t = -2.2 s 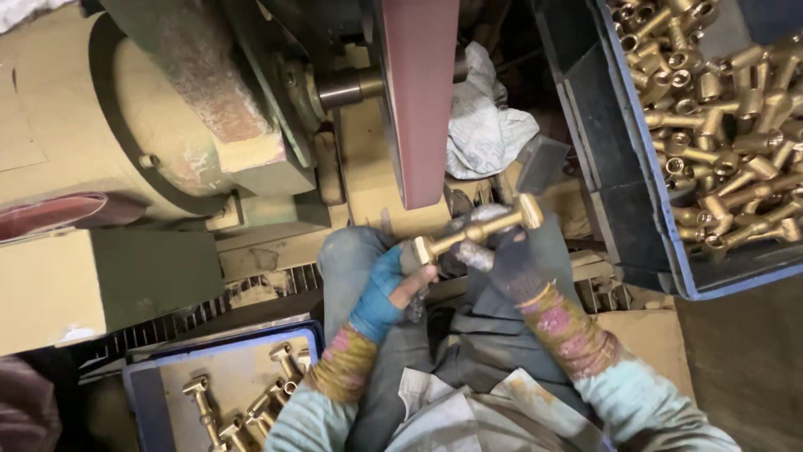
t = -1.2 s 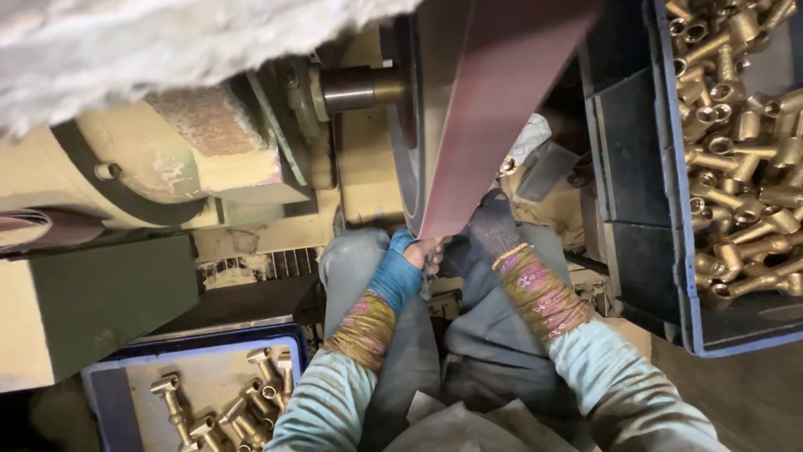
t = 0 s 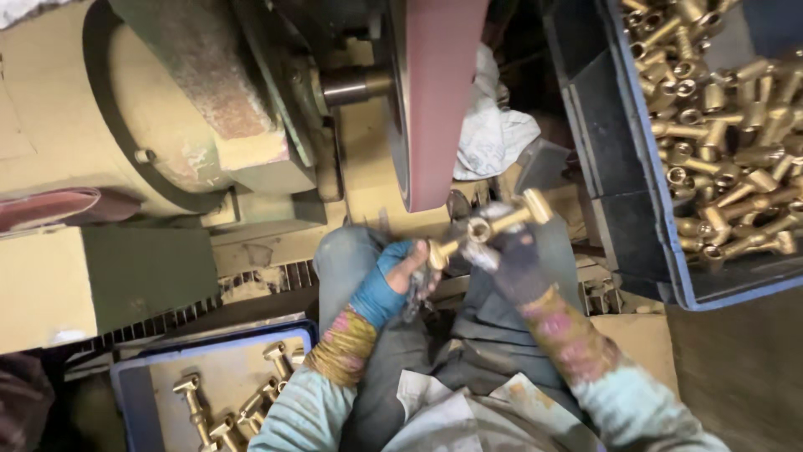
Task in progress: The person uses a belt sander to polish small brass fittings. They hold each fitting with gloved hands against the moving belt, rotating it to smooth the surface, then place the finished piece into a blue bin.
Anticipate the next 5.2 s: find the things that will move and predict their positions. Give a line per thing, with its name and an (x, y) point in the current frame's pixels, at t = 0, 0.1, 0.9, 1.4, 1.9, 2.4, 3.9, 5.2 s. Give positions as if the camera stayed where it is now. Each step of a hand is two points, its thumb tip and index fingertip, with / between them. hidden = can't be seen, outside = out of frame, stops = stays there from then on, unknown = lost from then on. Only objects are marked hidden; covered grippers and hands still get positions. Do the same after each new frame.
brass fitting with T-shaped ends: (482, 230) (475, 212) (488, 176) (471, 199) (468, 220) (482, 238) (462, 188) (471, 207)
small grey rag: (420, 284) (420, 252) (425, 268) (420, 256) (407, 238) (421, 281) (430, 261) (412, 266)
left hand: (429, 247)/(437, 259) (434, 249)/(437, 252) (437, 234)/(439, 239) (433, 234)/(430, 241) (432, 236)/(424, 240) (428, 256)/(438, 270) (442, 234)/(438, 238) (435, 230)/(430, 237)
right hand: (468, 245)/(478, 222) (458, 230)/(468, 210) (442, 188)/(444, 172) (455, 235)/(451, 219) (456, 247)/(445, 231) (469, 258)/(477, 226) (453, 201)/(465, 188) (456, 234)/(456, 221)

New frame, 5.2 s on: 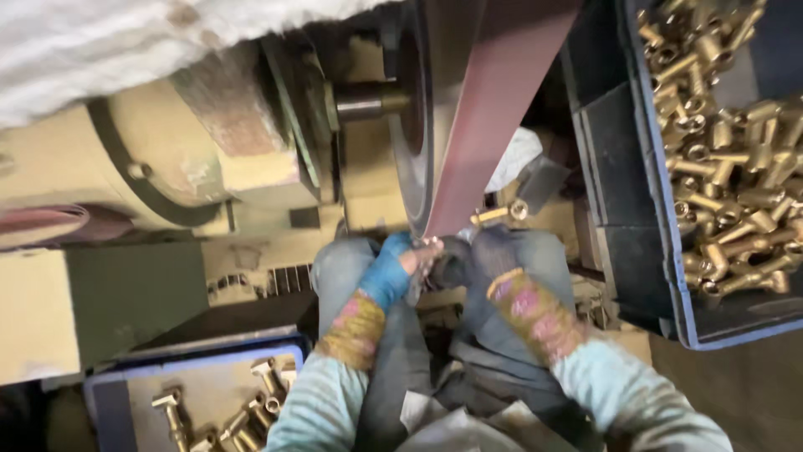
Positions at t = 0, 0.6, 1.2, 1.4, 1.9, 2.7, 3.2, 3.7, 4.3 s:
brass fitting with T-shaped ends: (479, 218) (488, 239) (481, 188) (481, 193) (482, 206) (436, 326) (259, 362) hidden hidden
small grey rag: (417, 279) (427, 269) (431, 272) (431, 272) (425, 272) (400, 323) (240, 358) (287, 285) (286, 266)
left hand: (443, 243)/(435, 248) (447, 282)/(445, 265) (447, 239)/(442, 244) (447, 240)/(444, 243) (446, 241)/(438, 252) (402, 304)/(406, 286) (260, 357)/(245, 355) (288, 301)/(282, 299) (303, 268)/(297, 252)
right hand: (462, 245)/(462, 231) (477, 252)/(483, 231) (451, 200)/(469, 189) (440, 188)/(455, 175) (458, 244)/(464, 230) (412, 347)/(423, 318) (461, 306)/(463, 286) (660, 270)/(673, 260) outside

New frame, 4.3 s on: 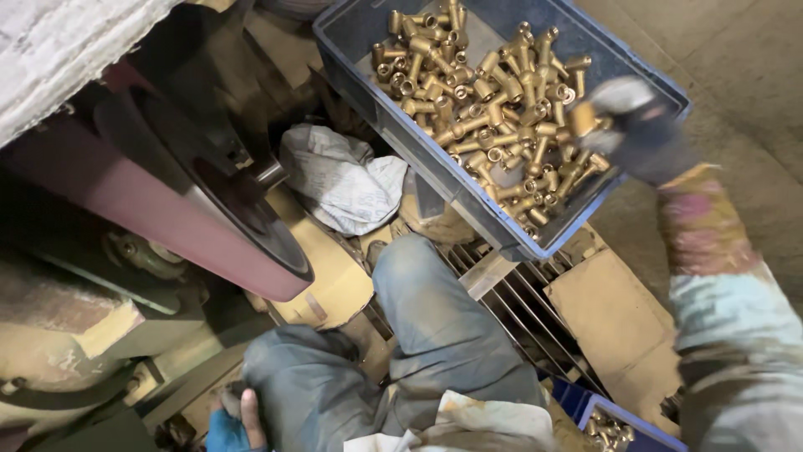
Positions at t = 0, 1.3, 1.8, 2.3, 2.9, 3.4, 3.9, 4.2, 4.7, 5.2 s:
brass fitting with T-shaped ends: (590, 126) (362, 343) (355, 345) (363, 342) (363, 338) (358, 334) (358, 340) (368, 340) (362, 330) (365, 369)
small grey rag: (233, 399) (330, 327) (317, 334) (334, 323) hidden hidden (326, 330) (337, 324) (332, 349) (324, 387)
left hand: (249, 393)/(240, 381) (341, 323)/(341, 314) (332, 339)/(327, 322) (346, 320)/(340, 315) (344, 315)/(349, 306) (343, 311)/(348, 313) (338, 324)/(332, 317) (347, 320)/(351, 318) (344, 307)/(354, 304) (366, 375)/(338, 361)
right hand: (606, 120)/(603, 100) (359, 369)/(348, 346) (363, 370)/(344, 340) (350, 366)/(342, 347) (346, 350)/(346, 343) (344, 358)/(339, 348) (359, 361)/(353, 345) (354, 358)/(349, 341) (345, 356)/(344, 343) (383, 391)/(367, 353)

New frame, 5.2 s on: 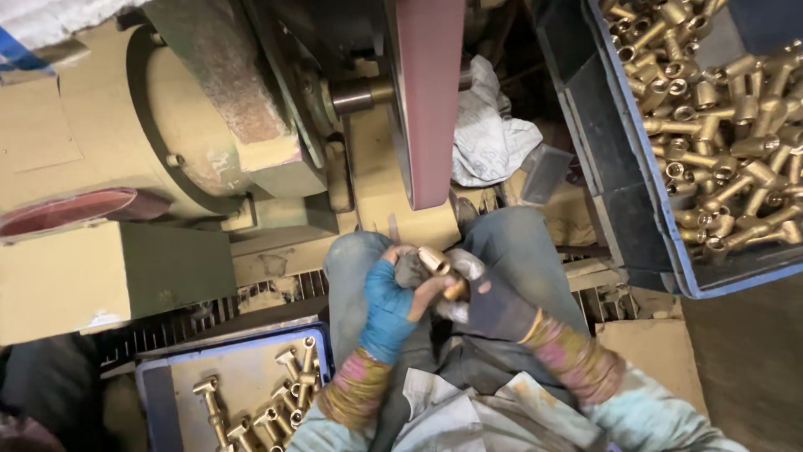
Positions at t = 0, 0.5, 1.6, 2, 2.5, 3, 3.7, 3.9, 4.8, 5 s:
brass fitting with T-shaped ends: (445, 276) (440, 252) (440, 259) (438, 255) (432, 248) (431, 246) (437, 273) (448, 281) (448, 303) (451, 276)
small grey rag: (410, 270) (413, 229) (412, 231) (417, 231) (412, 229) (407, 227) (410, 245) (390, 259) (414, 275) (423, 253)
left hand: (454, 278)/(432, 255) (426, 236)/(422, 221) (424, 233)/(427, 227) (430, 233)/(426, 221) (415, 240)/(423, 237) (420, 233)/(416, 228) (422, 248)/(423, 242) (397, 262)/(400, 249) (444, 288)/(428, 259) (432, 264)/(428, 236)
right hand: (445, 304)/(444, 266) (442, 271)/(434, 246) (430, 273)/(425, 264) (422, 273)/(421, 264) (416, 253)/(413, 249) (419, 272)/(416, 265) (433, 284)/(426, 263) (446, 310)/(444, 272) (446, 303)/(433, 295) (449, 291)/(442, 273)

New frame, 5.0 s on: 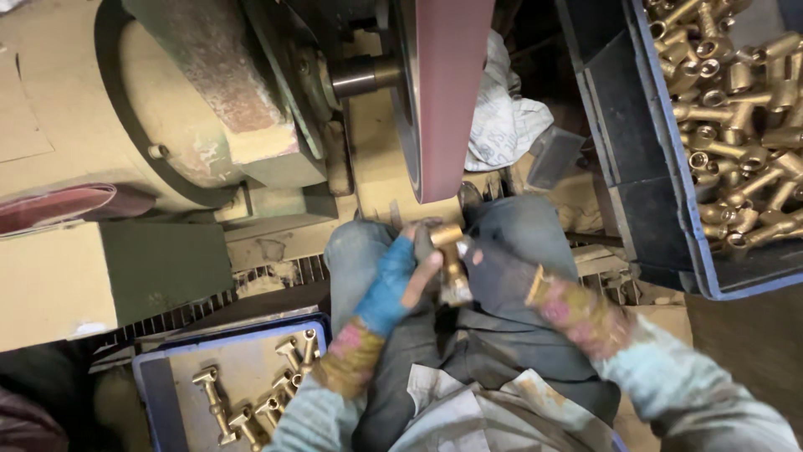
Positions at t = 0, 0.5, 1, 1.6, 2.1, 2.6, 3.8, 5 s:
brass fitting with T-shaped ends: (452, 265) (436, 250) (433, 230) (439, 239) (432, 247) (434, 241) (454, 275) (433, 238)
small grey rag: (423, 242) (415, 218) (415, 216) (415, 212) (411, 217) (407, 220) (422, 270) hidden
left hand: (433, 253)/(428, 224) (427, 216)/(426, 213) (419, 216)/(424, 215) (428, 219)/(425, 212) (420, 224)/(425, 223) (421, 225)/(421, 217) (466, 275)/(438, 256) (413, 212)/(426, 213)
right hand: (449, 280)/(442, 261) (420, 254)/(418, 241) (421, 245)/(416, 236) (432, 259)/(420, 247) (428, 264)/(412, 251) (423, 264)/(418, 252) (462, 304)/(443, 260) (419, 236)/(409, 234)

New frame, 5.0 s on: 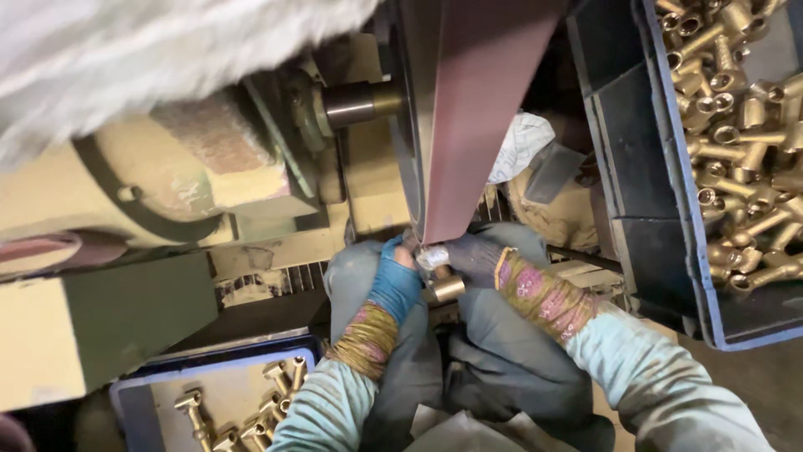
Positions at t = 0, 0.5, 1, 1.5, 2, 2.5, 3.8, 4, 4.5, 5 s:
brass fitting with T-shaped ends: (438, 261) (448, 272) (441, 268) (445, 266) (497, 314) (506, 241) (485, 213) (492, 219) (515, 274) (491, 199)
small grey rag: hidden (421, 245) (417, 267) (413, 291) (408, 320) (441, 282) (433, 281) (430, 285) (439, 275) (445, 278)
left hand: (417, 230)/(430, 232) (437, 250)/(432, 235) (427, 239)/(426, 240) (430, 236)/(434, 235) (422, 343)/(421, 311) (465, 285)/(458, 272) (452, 241)/(448, 252) (452, 248)/(450, 248) (457, 297)/(450, 275) (468, 248)/(463, 247)
right hand: (424, 262)/(413, 257) (436, 295)/(430, 261) (427, 282)/(426, 270) (435, 286)/(433, 271) (488, 341)/(504, 284) (483, 259)/(499, 231) (481, 235)/(481, 217) (484, 245)/(487, 226) (510, 291)/(515, 265) (474, 213)/(487, 202)

